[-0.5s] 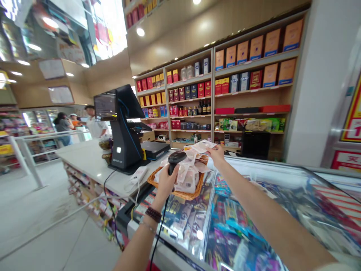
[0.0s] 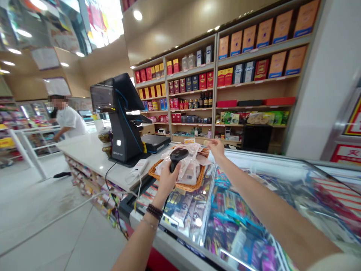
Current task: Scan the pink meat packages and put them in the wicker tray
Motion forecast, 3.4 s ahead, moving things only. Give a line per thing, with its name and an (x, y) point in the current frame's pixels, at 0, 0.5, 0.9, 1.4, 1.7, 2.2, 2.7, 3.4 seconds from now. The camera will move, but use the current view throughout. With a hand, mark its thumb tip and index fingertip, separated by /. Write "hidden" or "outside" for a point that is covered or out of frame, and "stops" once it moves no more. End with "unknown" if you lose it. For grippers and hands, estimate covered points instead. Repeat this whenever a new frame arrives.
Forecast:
black handheld barcode scanner: (177, 156) (227, 165) (239, 179) (241, 180) (242, 180) (243, 181) (211, 158) (162, 154)
pink meat package: (264, 182) (264, 182) (259, 178) (261, 172) (261, 172) (262, 172) (240, 156) (188, 147)
left hand: (181, 161)/(177, 168) (232, 171)/(224, 178) (243, 185)/(237, 191) (249, 188)/(238, 193) (249, 187)/(240, 193) (248, 187)/(239, 194) (216, 165)/(210, 172) (165, 158)/(162, 168)
right hand: (205, 140)/(208, 138) (267, 165)/(272, 168) (251, 186)/(259, 183) (250, 178)/(256, 175) (251, 178)/(258, 177) (250, 177)/(258, 176) (238, 160)/(244, 161) (194, 145)/(194, 143)

